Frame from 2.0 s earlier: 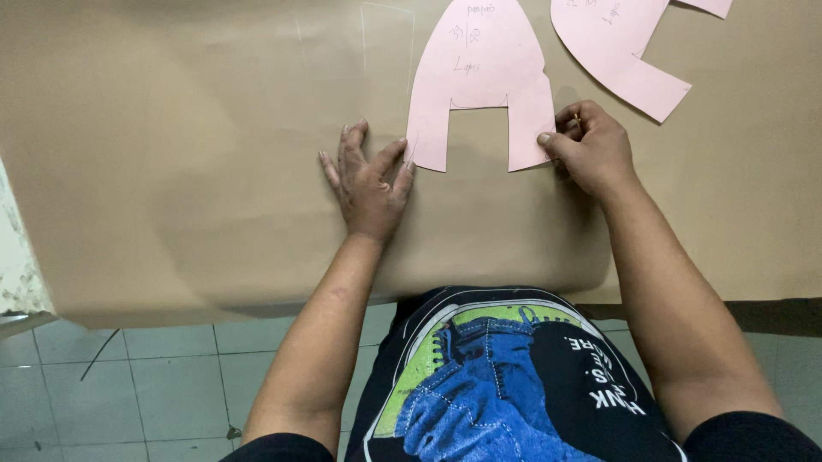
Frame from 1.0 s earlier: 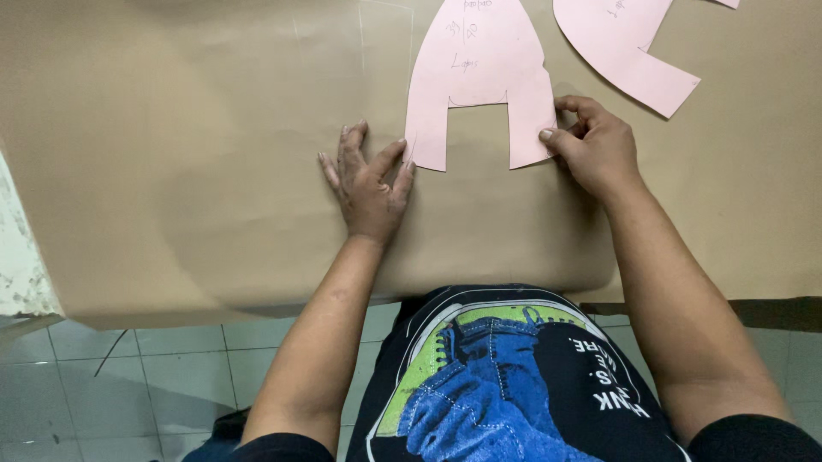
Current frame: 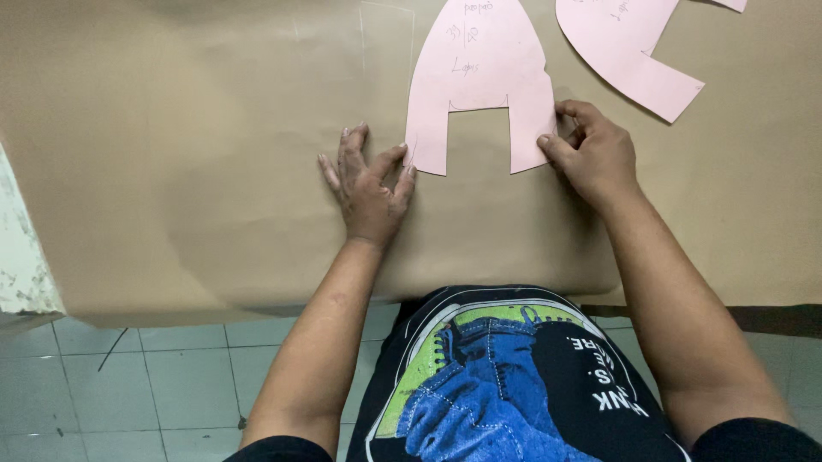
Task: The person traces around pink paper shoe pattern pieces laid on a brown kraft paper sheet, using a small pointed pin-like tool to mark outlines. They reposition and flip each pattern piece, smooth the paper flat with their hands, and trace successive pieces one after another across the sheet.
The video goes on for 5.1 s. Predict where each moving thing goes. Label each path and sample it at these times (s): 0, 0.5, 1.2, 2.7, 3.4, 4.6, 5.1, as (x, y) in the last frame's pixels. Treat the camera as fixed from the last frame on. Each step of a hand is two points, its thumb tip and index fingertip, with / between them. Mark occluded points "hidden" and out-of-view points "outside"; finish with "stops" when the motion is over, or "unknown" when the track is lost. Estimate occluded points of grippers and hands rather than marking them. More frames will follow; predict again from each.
pink U-shaped shoe pattern piece: (479, 78) (460, 84) (459, 77) (470, 81) (475, 84) (474, 83) (467, 89)
thin pointed marking tool: (573, 126) (549, 128) (377, 155) (550, 144) (531, 173) (441, 120) (436, 180)
left hand: (413, 171)/(403, 153) (485, 172)/(488, 121) (495, 155)/(490, 109) (503, 168)/(501, 103) (501, 167)/(497, 104) (422, 114)/(444, 92) (407, 133)/(443, 96)
right hand: (543, 142)/(561, 111) (527, 150)/(546, 118) (371, 144)/(377, 142) (556, 148)/(559, 145) (534, 180)/(537, 174) (450, 134)/(446, 126) (449, 187)/(444, 180)

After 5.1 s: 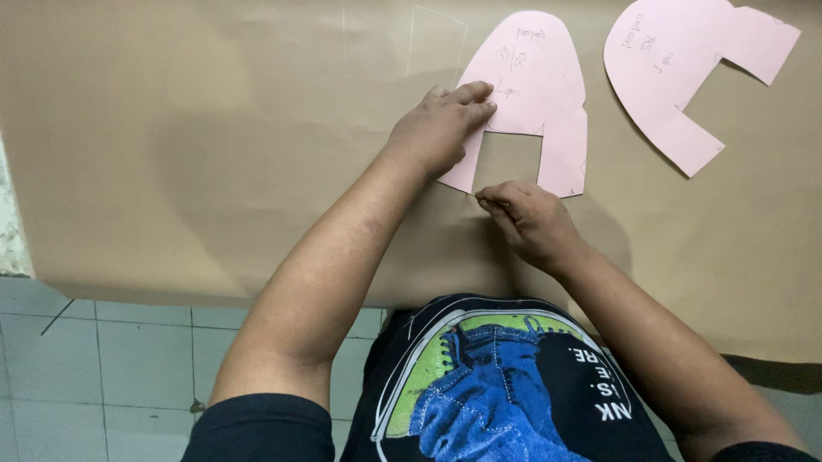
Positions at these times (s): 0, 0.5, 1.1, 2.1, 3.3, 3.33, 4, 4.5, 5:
pink U-shaped shoe pattern piece: (521, 101) (527, 98) (532, 98) (514, 93) (525, 172) stops
pink U-shaped shoe pattern piece: (686, 67) (686, 67) (705, 84) outside hidden hidden hidden hidden hidden
thin pointed marking tool: (475, 195) (469, 174) (705, 125) outside (586, 191) (585, 191) (584, 185) stops
left hand: (446, 138)/(492, 105) (460, 147)/(493, 103) (486, 160)/(475, 107) (453, 151)/(443, 128) (471, 204)/(463, 165) (470, 205)/(462, 165) (467, 197)/(455, 156) (472, 206)/(461, 163) (474, 209)/(460, 164)
right hand: (488, 205)/(484, 197) (487, 171)/(484, 169) (648, 149)/(715, 119) outside/(664, 4) (560, 193)/(572, 191) stops

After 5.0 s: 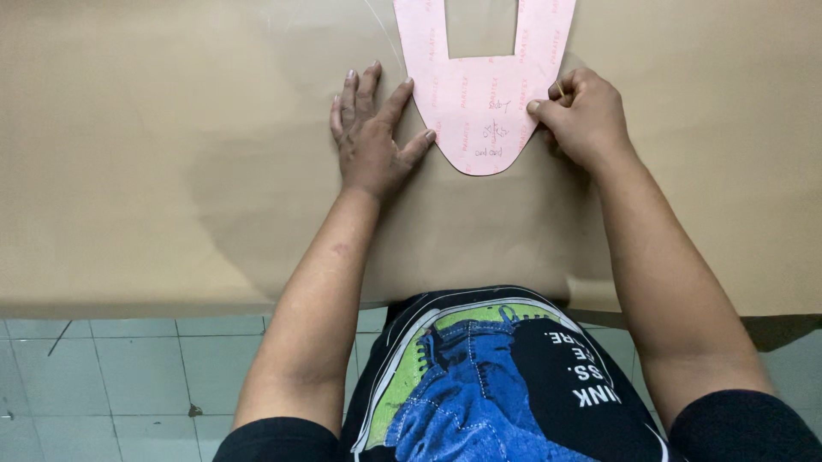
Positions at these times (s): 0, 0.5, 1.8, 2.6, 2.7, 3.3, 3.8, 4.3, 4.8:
pink U-shaped shoe pattern piece: (483, 85) (483, 83) (487, 86) (487, 89) (487, 89) (486, 90) (476, 95) (517, 97) (515, 94)
thin pointed marking tool: (560, 90) (559, 93) (559, 97) (557, 103) (557, 103) (555, 106) (462, 67) (437, 109) outside
left hand: (434, 139)/(408, 85) (432, 135)/(410, 83) (436, 141)/(409, 93) (443, 152)/(415, 96) (446, 156)/(416, 95) (447, 157)/(417, 95) (485, 152)/(476, 118) (502, 170)/(500, 130) (472, 125)/(462, 61)
right hand: (534, 104)/(550, 99) (534, 104)/(551, 100) (536, 109)/(554, 105) (538, 112)/(555, 110) (536, 112)/(553, 111) (535, 116)/(555, 114) (469, 71)/(471, 68) (432, 103)/(436, 100) outside

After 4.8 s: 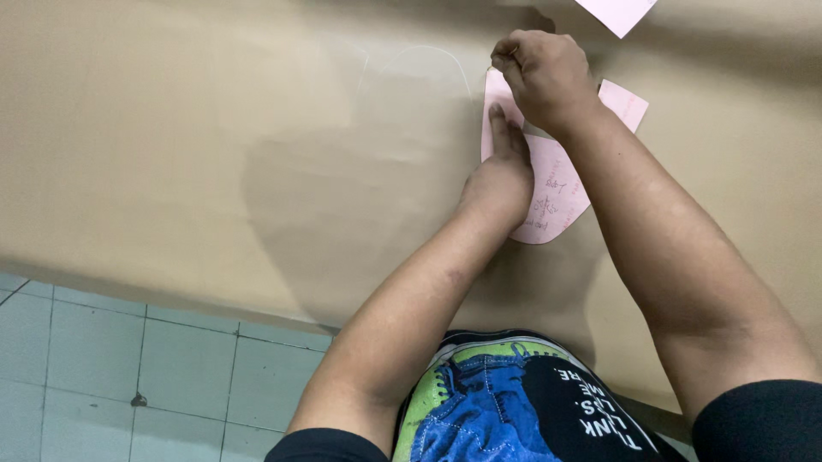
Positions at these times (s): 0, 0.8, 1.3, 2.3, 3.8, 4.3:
pink U-shaped shoe pattern piece: (550, 160) (546, 182) (548, 168) (543, 166) (499, 144) (734, 123)
thin pointed marking tool: (493, 64) (530, 138) (593, 107) (616, 155) (597, 90) (788, 271)
left hand: (505, 178)/(508, 121) (501, 203)/(506, 140) (512, 192)/(562, 158) (507, 184)/(557, 153) (471, 224)/(463, 181) (475, 203)/(457, 157)
right hand: (497, 58)/(499, 56) (543, 137)/(540, 135) (598, 99)/(605, 100) (621, 157)/(623, 155) (563, 123)/(602, 86) (783, 247)/(801, 243)

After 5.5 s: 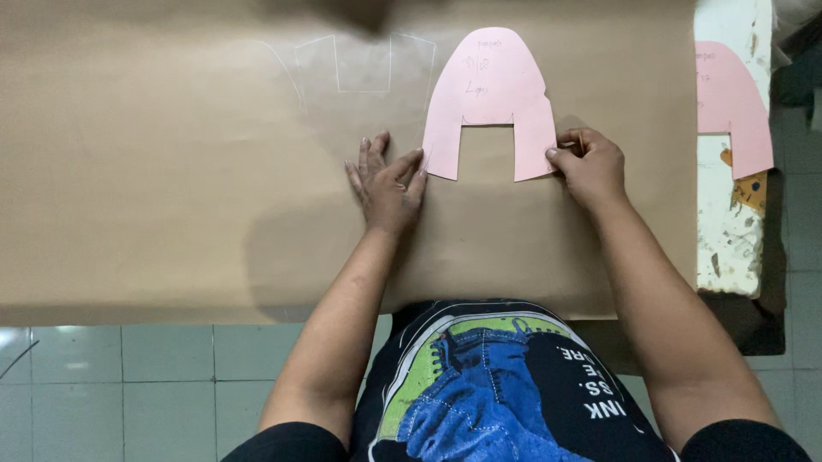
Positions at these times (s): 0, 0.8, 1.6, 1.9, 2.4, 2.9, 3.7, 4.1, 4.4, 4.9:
pink U-shaped shoe pattern piece: (488, 101) (484, 108) (520, 113) (537, 116) stops
thin pointed marking tool: (579, 144) (575, 148) (613, 158) (631, 159) (633, 159) (632, 158) (631, 160) (632, 160) (630, 157) (624, 157)
left hand: (424, 174)/(419, 156) (420, 181)/(413, 164) (449, 187)/(448, 174) (464, 190)/(463, 177) (467, 190)/(467, 178) (468, 191)/(467, 178) (465, 189)/(466, 178) stops
right hand: (553, 151)/(559, 143) (546, 161)/(556, 160) (585, 166)/(592, 165) (602, 169)/(607, 165) (605, 168)/(612, 166) (603, 168)/(610, 166) (602, 170)/(609, 170) (603, 169)/(612, 170) (600, 168)/(611, 167) (597, 167)/(605, 169)

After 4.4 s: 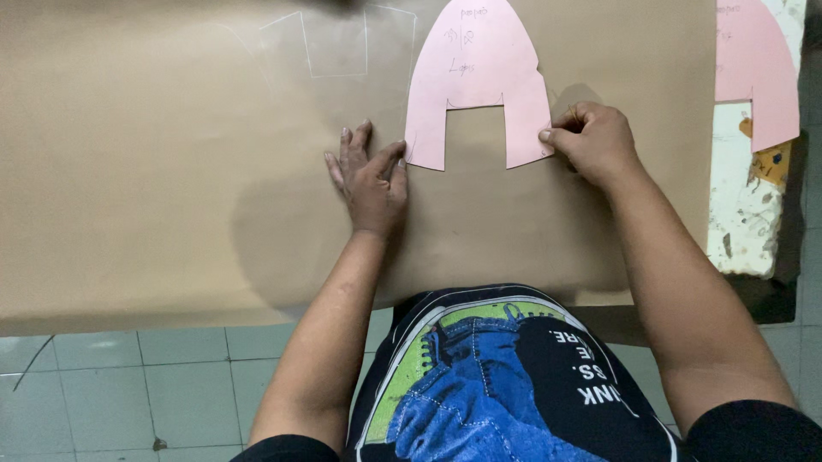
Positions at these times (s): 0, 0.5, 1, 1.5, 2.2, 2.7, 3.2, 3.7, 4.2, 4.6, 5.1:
pink U-shaped shoe pattern piece: (475, 81) (471, 82) (465, 85) (443, 81) (444, 76) (430, 74) (440, 78) (454, 88) (455, 90) (452, 85) (452, 79)
thin pointed marking tool: (574, 123) (568, 124) (557, 125) (466, 61) (352, 142) outside (518, 76) (538, 169) (497, 179) (492, 139) (422, 112)
left hand: (402, 164)/(405, 152) (401, 162)/(401, 150) (438, 149)/(432, 143) (493, 158)/(447, 96) (477, 144)/(464, 99) (482, 163)/(458, 82) (487, 164)/(466, 84) (487, 162)/(473, 95) (434, 138)/(450, 106) (409, 133)/(422, 99) (403, 125)/(423, 98)
right hand: (544, 136)/(557, 135) (540, 135)/(551, 137) (532, 141)/(548, 138) (477, 68)/(474, 67) (350, 140)/(356, 140) outside (524, 72)/(526, 71) (544, 168)/(546, 165) (505, 184)/(505, 176) (493, 141)/(496, 139) (431, 118)/(429, 111)

